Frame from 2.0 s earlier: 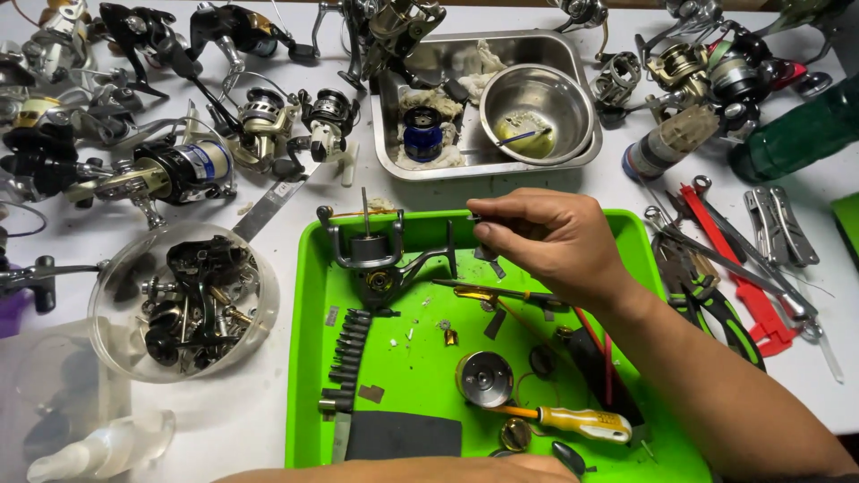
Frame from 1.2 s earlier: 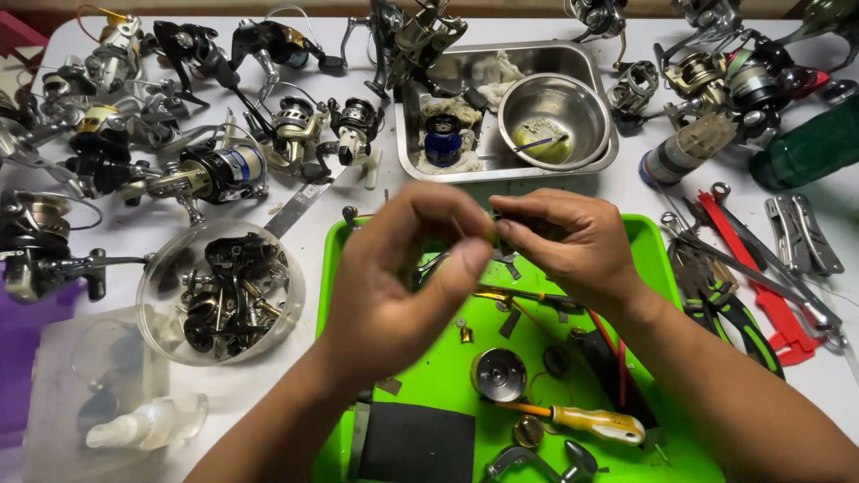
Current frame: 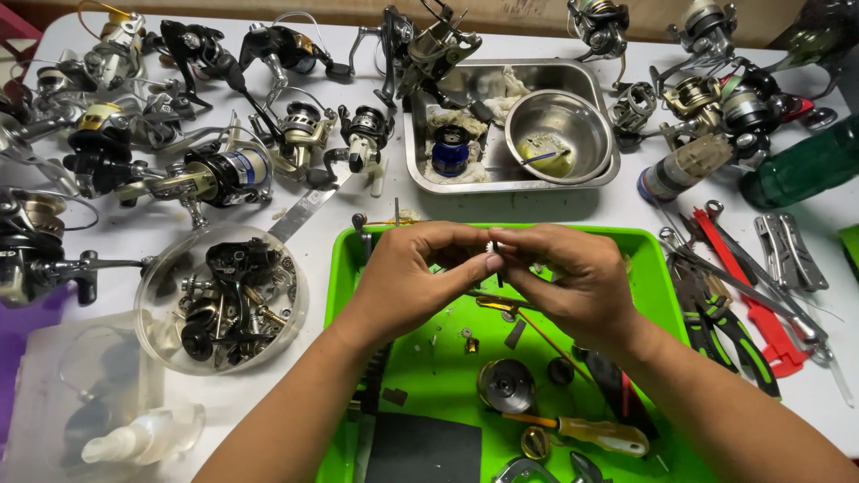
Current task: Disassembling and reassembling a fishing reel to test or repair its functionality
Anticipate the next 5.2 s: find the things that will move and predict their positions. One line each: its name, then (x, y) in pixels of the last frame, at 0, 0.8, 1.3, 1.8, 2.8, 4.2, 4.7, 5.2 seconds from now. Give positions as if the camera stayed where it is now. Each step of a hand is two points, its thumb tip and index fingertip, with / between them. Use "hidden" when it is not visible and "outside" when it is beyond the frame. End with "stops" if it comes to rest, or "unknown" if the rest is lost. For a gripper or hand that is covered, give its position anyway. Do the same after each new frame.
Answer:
right hand: (500, 262)/(494, 235) (504, 251)/(498, 242) (502, 248)/(497, 247) (507, 247)/(507, 248) (511, 248)/(511, 252) stops

